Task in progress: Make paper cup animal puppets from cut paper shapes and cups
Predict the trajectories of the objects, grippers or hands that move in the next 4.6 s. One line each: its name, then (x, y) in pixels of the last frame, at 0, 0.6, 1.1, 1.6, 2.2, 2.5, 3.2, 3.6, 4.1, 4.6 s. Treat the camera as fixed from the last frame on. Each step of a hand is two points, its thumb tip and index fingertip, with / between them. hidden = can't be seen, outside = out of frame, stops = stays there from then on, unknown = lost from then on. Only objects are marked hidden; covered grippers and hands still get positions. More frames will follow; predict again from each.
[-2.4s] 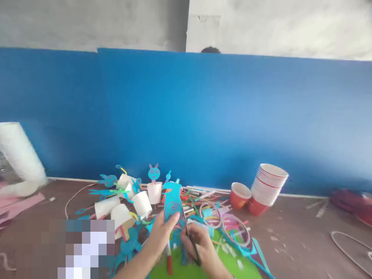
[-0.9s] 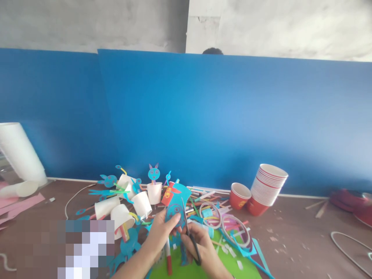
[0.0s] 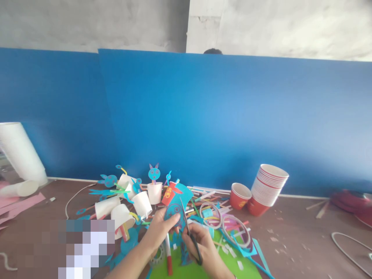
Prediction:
blue paper offcut: (185, 192) (187, 195) (190, 197) (190, 199) (193, 203) (194, 204) (194, 206) (194, 208) (195, 212) (195, 214)
left hand: (183, 213)/(181, 217) (184, 216)/(180, 222) (185, 217)/(182, 224) (184, 218)/(184, 217) (184, 215)/(178, 227) (186, 216)/(178, 227) (183, 216)/(177, 223) stops
right hand: (179, 235)/(183, 240) (180, 236)/(182, 239) (181, 232)/(183, 239) (179, 234)/(184, 240) (180, 234)/(182, 230) (181, 232)/(186, 222) (180, 233)/(186, 225) stops

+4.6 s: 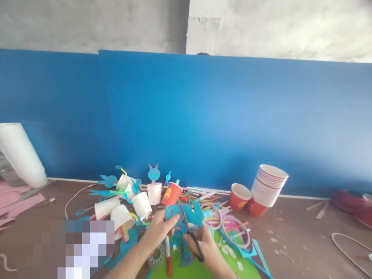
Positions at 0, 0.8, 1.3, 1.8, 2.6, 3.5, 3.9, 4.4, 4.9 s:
blue paper offcut: (195, 215) (195, 220) (196, 223) (196, 225) (196, 230) stops

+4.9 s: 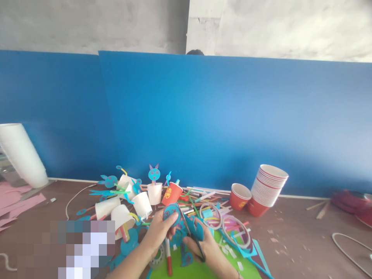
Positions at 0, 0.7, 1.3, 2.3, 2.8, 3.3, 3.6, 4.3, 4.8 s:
blue paper animal face: (171, 215) (174, 217) (175, 218) (174, 218) (174, 219) (173, 219) stops
left hand: (181, 212)/(175, 223) (183, 215)/(177, 225) (183, 215)/(177, 228) (182, 215)/(175, 225) (183, 215)/(178, 221) (182, 215)/(179, 217) (181, 216)/(179, 213) stops
right hand: (181, 237)/(185, 227) (181, 236)/(185, 231) (181, 238)/(183, 236) (181, 236)/(186, 231) stops

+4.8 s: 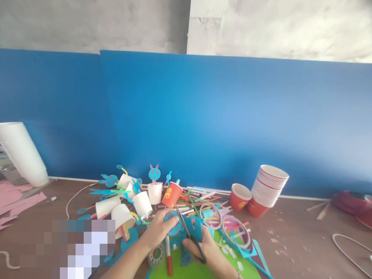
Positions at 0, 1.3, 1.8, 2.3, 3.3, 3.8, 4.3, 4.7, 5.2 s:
black-handled scissors: (191, 236) (190, 236) (207, 227) (211, 234) (209, 264) (205, 262) hidden hidden hidden
blue paper animal face: (172, 222) (171, 226) (180, 244) (184, 254) stops
blue paper offcut: (196, 229) (194, 228) (201, 216) (203, 223) stops
small blue paper ear: hidden hidden hidden hidden hidden (173, 241) (177, 228) stops
left hand: (179, 217)/(177, 211) (179, 221)/(178, 218) (184, 247)/(189, 233) (175, 218)/(179, 210) (191, 271)/(183, 244) (175, 237)/(179, 242) (170, 232)/(176, 231) (170, 229)/(175, 228) (170, 228)/(175, 228)
right hand: (180, 241)/(184, 233) (183, 241)/(186, 231) (202, 226)/(210, 205) (205, 234)/(209, 232) outside/(210, 258) (210, 263)/(203, 251) (185, 249)/(176, 253) (187, 250)/(178, 248) (185, 248)/(179, 253)

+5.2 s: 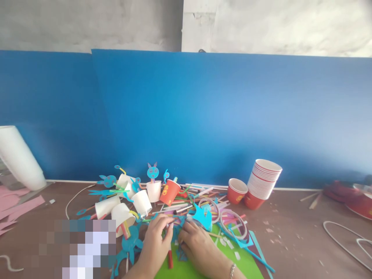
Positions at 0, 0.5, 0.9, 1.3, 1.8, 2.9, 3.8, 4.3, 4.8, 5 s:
thin white tape roll: (209, 211) (209, 211) (209, 211) (209, 211) (209, 211) (222, 203) (198, 215) (194, 216) stops
small blue paper ear: (178, 222) (178, 221) (178, 220) (183, 222) (191, 213) (189, 216) (186, 219) stops
left hand: (169, 223)/(175, 223) (170, 224)/(175, 224) (170, 224)/(175, 224) (181, 248)/(184, 243) (187, 214)/(186, 218) (187, 222)/(190, 224) (185, 218)/(187, 220) (185, 219)/(185, 219) (182, 218)/(183, 217) (183, 221)/(185, 222)
right hand: (185, 240)/(179, 245) (186, 241)/(180, 243) (187, 244)/(181, 246) (185, 227)/(185, 223) (200, 217)/(194, 213) (218, 210)/(217, 213) (192, 218)/(190, 225) (189, 222)/(191, 230) (187, 219)/(187, 228) (188, 221)/(191, 231)

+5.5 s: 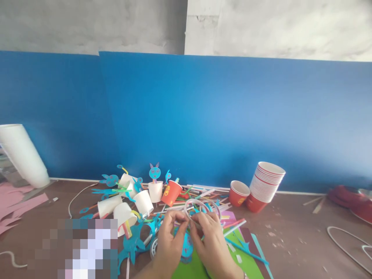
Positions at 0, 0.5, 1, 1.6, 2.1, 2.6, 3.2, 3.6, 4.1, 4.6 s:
thin white tape roll: (196, 212) (209, 210) stops
small blue paper ear: (188, 221) (183, 215) (188, 217) stops
left hand: (185, 220)/(184, 221) (186, 213)/(182, 212) (189, 216)/(185, 216) (187, 216)/(187, 218) (190, 219)/(191, 223) (189, 226)/(189, 216) (192, 225)/(188, 221) (189, 218)/(187, 226) (188, 217)/(185, 225) (184, 218)/(186, 224)
right hand: (191, 222)/(191, 229) (219, 217)/(216, 218) (191, 218)/(195, 227) (193, 224)/(192, 230) (192, 226)/(192, 232) (194, 226)/(193, 231) (193, 224)/(193, 230) (193, 223)/(195, 230) (192, 221)/(191, 226) (188, 218)/(191, 228)

